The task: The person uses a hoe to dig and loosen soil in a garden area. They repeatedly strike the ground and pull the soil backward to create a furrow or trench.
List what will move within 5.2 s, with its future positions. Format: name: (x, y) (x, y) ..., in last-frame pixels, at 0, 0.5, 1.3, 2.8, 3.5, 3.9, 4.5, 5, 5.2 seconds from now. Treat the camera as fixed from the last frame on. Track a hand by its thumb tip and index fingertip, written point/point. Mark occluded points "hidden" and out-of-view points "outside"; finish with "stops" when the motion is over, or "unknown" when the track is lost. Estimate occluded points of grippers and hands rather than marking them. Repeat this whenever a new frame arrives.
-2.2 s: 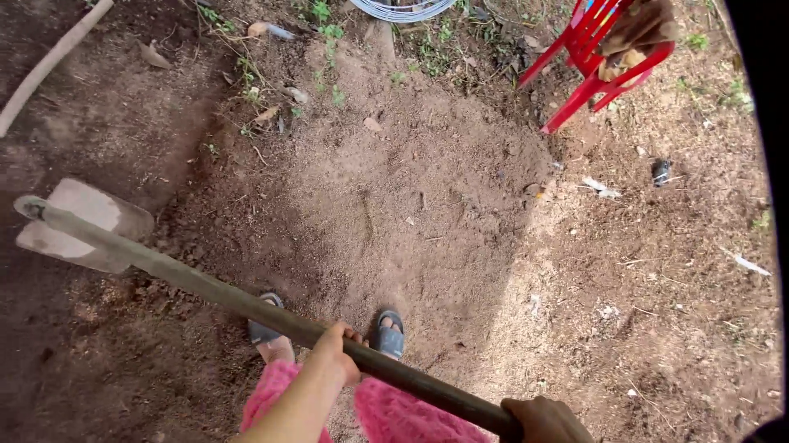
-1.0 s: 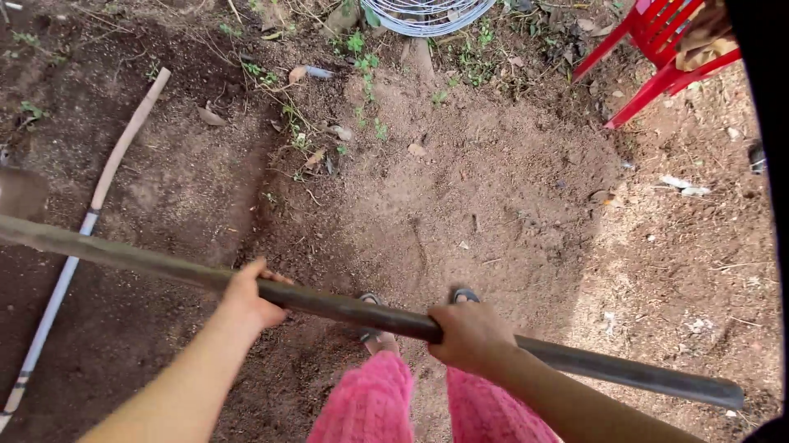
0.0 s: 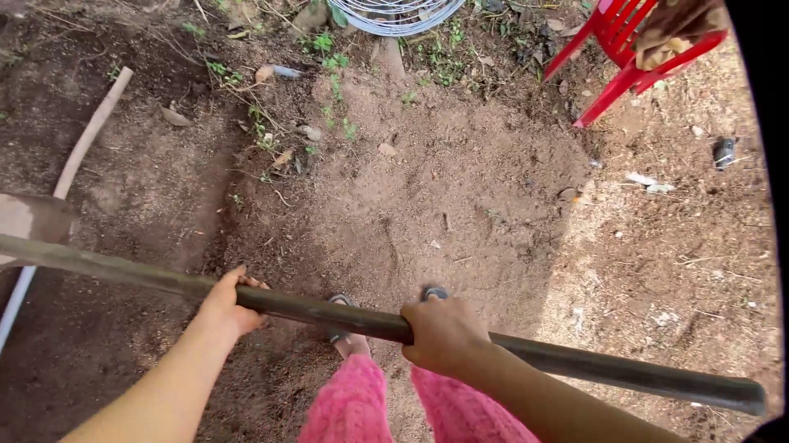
long-handled hoe: (296, 308) (327, 351) (326, 345) (289, 341) (315, 348) (303, 344) (388, 342) (264, 337) (294, 337)
left hand: (245, 268)/(239, 279) (373, 333)/(367, 342) (367, 326)/(366, 337) (247, 303)/(254, 314) (294, 306)/(288, 319) (266, 310)/(262, 320) (366, 306)/(361, 314) (207, 296)/(196, 304) (257, 299)/(246, 311)
right hand: (407, 345)/(408, 338) (548, 421)/(544, 418) (531, 441)/(534, 438) (407, 378)/(395, 369) (482, 401)/(482, 392) (461, 382)/(471, 380) (580, 400)/(583, 402) (415, 368)/(418, 367) (448, 378)/(445, 378)

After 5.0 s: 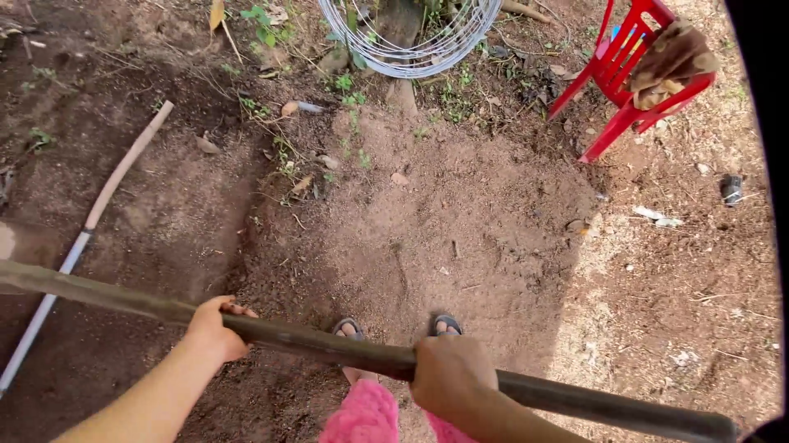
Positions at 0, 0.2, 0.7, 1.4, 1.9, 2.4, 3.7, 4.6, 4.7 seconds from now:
long-handled hoe: (284, 337) (310, 339) (347, 380) (329, 377) (272, 361) (370, 382) (303, 369) (297, 393) (292, 406)
left hand: (233, 300)/(224, 306) (277, 307)/(266, 318) (333, 346)/(325, 354) (370, 360)/(363, 370) (240, 321)/(233, 330) (415, 366)/(409, 376) (257, 335)/(251, 343) (285, 354)/(292, 360) (275, 365)/(290, 373)
right hand: (422, 371)/(425, 372) (452, 379)/(450, 380) (517, 430)/(519, 430) unknown

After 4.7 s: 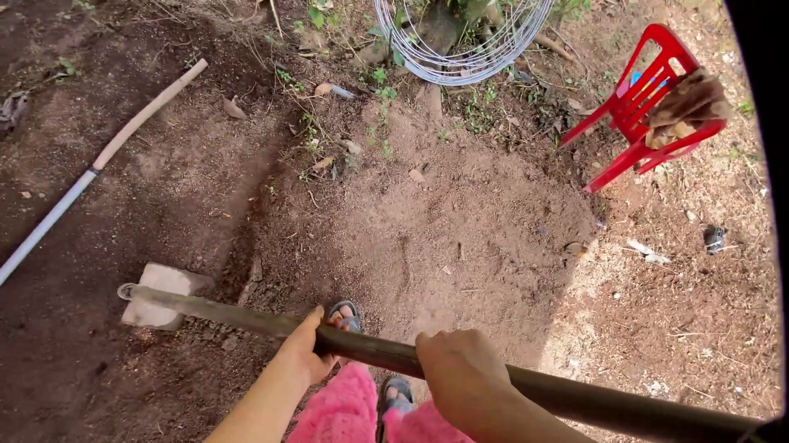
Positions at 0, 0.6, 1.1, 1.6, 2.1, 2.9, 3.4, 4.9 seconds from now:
long-handled hoe: (345, 343) (344, 433) (301, 419) outside (205, 433) outside outside (268, 428)
left hand: (323, 308)/(336, 319) (299, 400)/(314, 402) (260, 368)/(281, 381) (261, 399)/(259, 411) (179, 381)/(174, 392) (238, 433)/outside outside (235, 380)/(230, 392)
right hand: (450, 367)/(435, 369) outside outside outside outside outside outside outside

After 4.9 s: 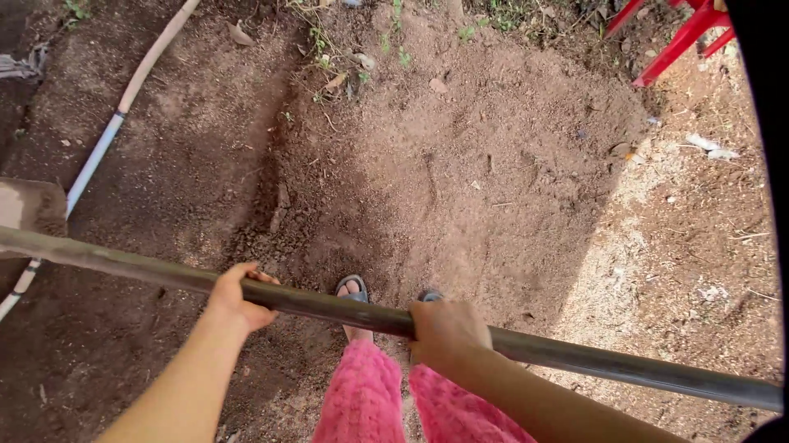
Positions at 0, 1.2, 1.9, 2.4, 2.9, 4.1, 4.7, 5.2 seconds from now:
long-handled hoe: (296, 302) (351, 318) (302, 290) (363, 328) (321, 353) (253, 403) outside outside
left hand: (260, 264)/(256, 273) (327, 280)/(329, 293) (271, 251)/(264, 260) (404, 311)/(396, 320) (291, 311)/(288, 323) (242, 340)/(249, 352) (261, 426)/(250, 440) (215, 387)/(208, 394)
right hand: (425, 337)/(421, 333) (476, 365)/(464, 366) (419, 334)/(415, 329) (561, 409)/(556, 411) (430, 385)/(426, 380) outside outside outside

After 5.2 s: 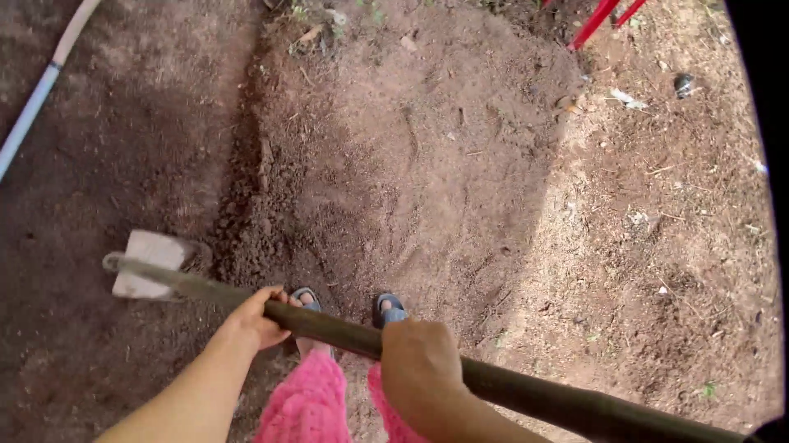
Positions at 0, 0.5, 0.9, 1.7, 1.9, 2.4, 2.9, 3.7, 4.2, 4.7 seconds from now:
long-handled hoe: (308, 324) (340, 337) (297, 337) (269, 343) (335, 356) (330, 363) (381, 367) (370, 318) (343, 277) (441, 279)
left hand: (283, 290)/(279, 297) (327, 300)/(321, 315) (242, 304)/(239, 316) (209, 314)/(203, 324) (290, 329)/(293, 341) (305, 338)/(306, 340) (357, 343)/(351, 346) (351, 318)/(346, 311) (315, 261)/(309, 259) (423, 272)/(415, 267)
right hand: (402, 356)/(403, 360) (462, 364)/(462, 365) (460, 359)/(460, 361) (419, 364)/(426, 369) (474, 389)/(471, 392) (480, 396)/(484, 401) (537, 406)/(539, 412) (510, 345)/(517, 353) (479, 300)/(492, 308) (589, 312)/(595, 319)

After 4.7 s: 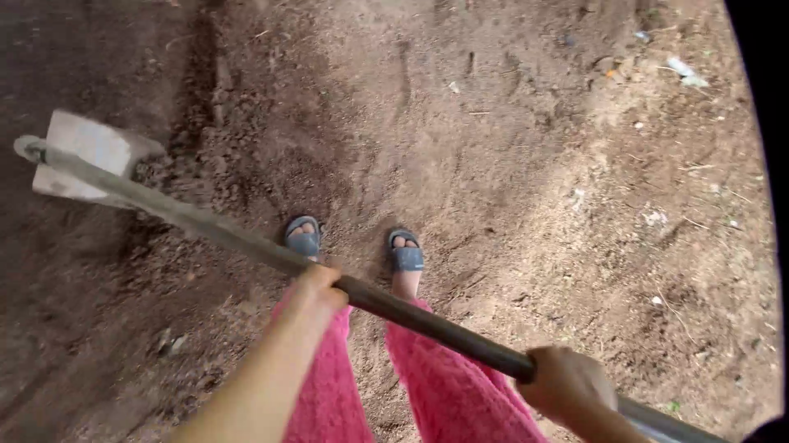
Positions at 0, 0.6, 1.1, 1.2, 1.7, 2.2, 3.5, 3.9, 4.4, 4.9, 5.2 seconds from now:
long-handled hoe: (357, 292) (327, 249) (327, 253) (302, 229) (375, 284) (317, 310) outside outside outside outside outside
left hand: (343, 275)/(339, 265) (291, 219)/(290, 217) (313, 231)/(311, 234) (276, 204)/(277, 212) (360, 272)/(354, 260) (257, 284)/(259, 291) outside outside outside outside outside
right hand: (519, 373)/(523, 382) (459, 316)/(460, 317) (481, 327)/(482, 325) (450, 297)/(452, 296) (520, 365)/(521, 369) (487, 313)/(487, 310) outside outside outside outside outside

